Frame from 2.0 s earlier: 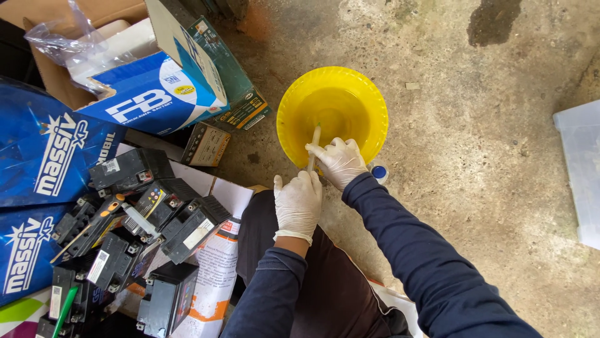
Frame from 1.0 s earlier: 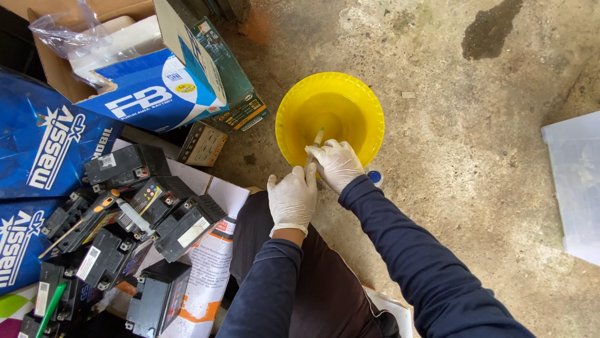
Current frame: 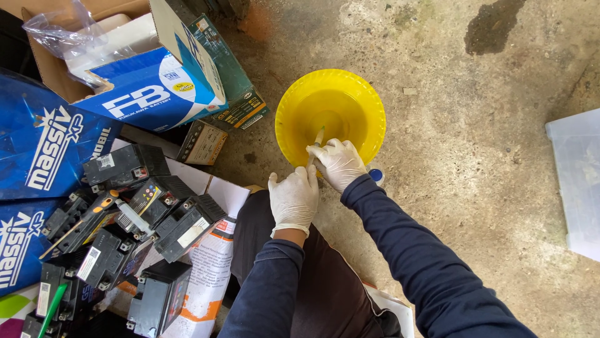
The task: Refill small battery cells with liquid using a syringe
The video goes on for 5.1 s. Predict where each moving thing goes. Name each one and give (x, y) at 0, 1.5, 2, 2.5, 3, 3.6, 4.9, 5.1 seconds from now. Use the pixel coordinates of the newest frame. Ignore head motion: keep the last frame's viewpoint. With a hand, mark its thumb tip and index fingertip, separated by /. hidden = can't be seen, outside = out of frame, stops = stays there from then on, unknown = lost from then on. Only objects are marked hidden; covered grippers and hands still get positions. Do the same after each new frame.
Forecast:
clear plastic syringe with green needle hub: (313, 153) (313, 156) (316, 157) (303, 174) outside outside outside outside
left hand: (313, 167)/(305, 184) (313, 168)/(305, 186) (318, 173)/(306, 187) (265, 189)/(268, 179) outside outside outside outside
right hand: (314, 159)/(309, 149) (315, 161)/(310, 151) (319, 161)/(312, 151) (304, 185)/(297, 178) outside outside outside outside

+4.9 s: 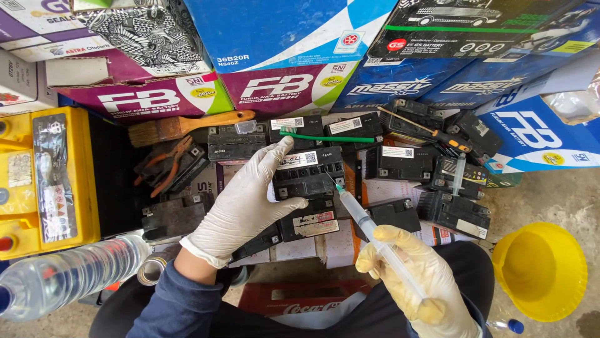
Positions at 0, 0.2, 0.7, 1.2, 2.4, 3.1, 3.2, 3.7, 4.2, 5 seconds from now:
clear plastic syringe with green needle hub: (382, 246) (381, 243) (392, 199) (385, 187) (375, 180) (371, 183) (372, 178) stops
right hand: (434, 310)/(377, 232) (434, 305)/(375, 228) (457, 201)/(378, 176) (448, 173)/(379, 171) (438, 159)/(368, 164) (418, 160)/(356, 170) (422, 155)/(360, 168) (424, 147)/(364, 164) (426, 153)/(364, 164) (422, 153)/(364, 163)

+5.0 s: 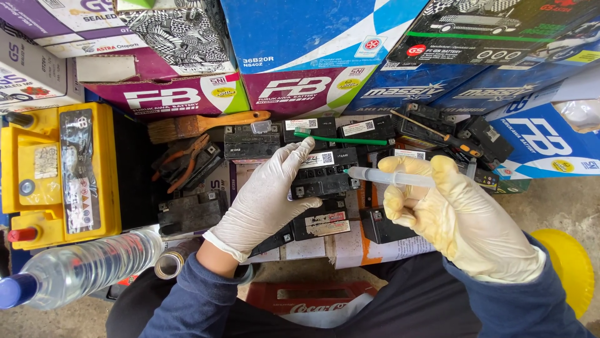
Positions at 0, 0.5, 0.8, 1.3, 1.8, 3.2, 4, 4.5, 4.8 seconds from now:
right hand: (444, 156)/(382, 165) (442, 153)/(389, 161) (443, 155)/(394, 160) (446, 159)/(391, 167) (445, 163)/(398, 167) (429, 173)/(388, 175) (426, 177)/(386, 175) (433, 167)/(389, 170) (406, 178)/(386, 157)

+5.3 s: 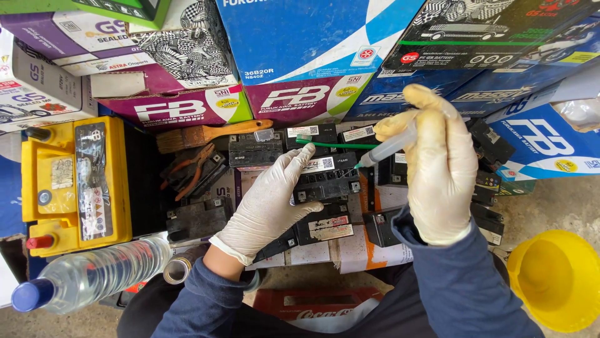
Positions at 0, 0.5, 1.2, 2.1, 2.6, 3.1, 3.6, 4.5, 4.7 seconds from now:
clear plastic syringe with green needle hub: (394, 145) (379, 135) (369, 123) (367, 103) (373, 105) (373, 105) (385, 110) (365, 124) (379, 125)
right hand: (432, 115)/(410, 93) (404, 102)/(385, 86) (385, 87)/(353, 86) (380, 76)/(350, 82) (384, 79)/(358, 110) (386, 85)/(359, 97) (406, 89)/(373, 115) (381, 100)/(347, 130) (393, 107)/(362, 128)

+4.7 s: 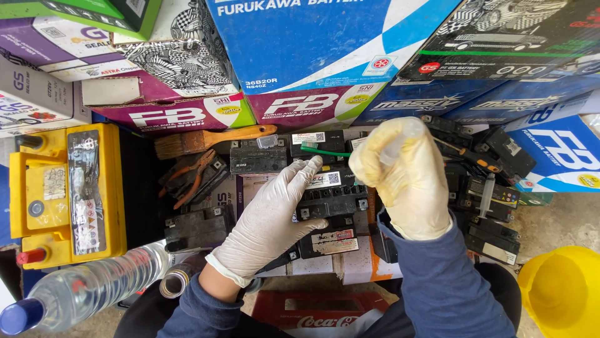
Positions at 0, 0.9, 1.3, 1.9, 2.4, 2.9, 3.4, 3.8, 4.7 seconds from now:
clear plastic syringe with green needle hub: (392, 152) (453, 170) (439, 169) (422, 171) (422, 176) (420, 182) (429, 185) (426, 185) (456, 219)
left hand: (324, 227)/(319, 157) (323, 227)/(320, 157) (324, 226)/(320, 157) (325, 226)/(321, 156) (324, 226)/(320, 156) (323, 226)/(321, 157) (323, 225)/(321, 156) (324, 225)/(321, 156) (339, 228)/(321, 159)
right hand: (410, 134)/(373, 153) (498, 148)/(437, 192) (462, 150)/(421, 179) (458, 141)/(393, 167) (432, 145)/(405, 155) (414, 178)/(398, 173) (426, 173)/(419, 171) (425, 170)/(414, 174) (429, 214)/(418, 209)

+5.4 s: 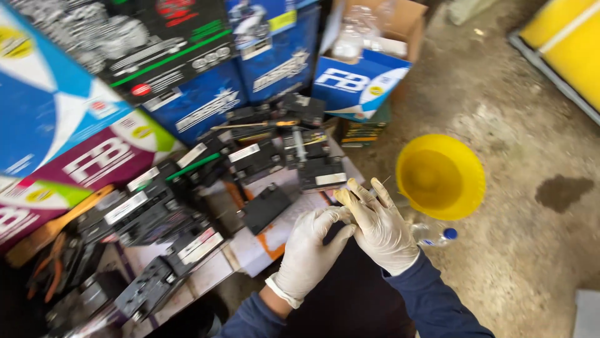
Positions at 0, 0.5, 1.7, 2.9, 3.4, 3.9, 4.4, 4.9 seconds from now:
clear plastic syringe with green needle hub: (364, 207) (424, 200) (417, 185) (414, 183) (416, 185) (417, 186) stops
left hand: (355, 228)/(349, 219) (417, 223)/(421, 219) (413, 189)/(417, 182) (407, 190)/(399, 194) (412, 192)/(404, 196) (416, 194)/(405, 199) (416, 199)/(405, 205) (418, 202)/(406, 208)
right hand: (348, 212)/(344, 191) (424, 219)/(422, 205) (414, 199)/(410, 191) (409, 193)/(407, 182) (415, 194)/(412, 183) (413, 195)/(413, 184) stops

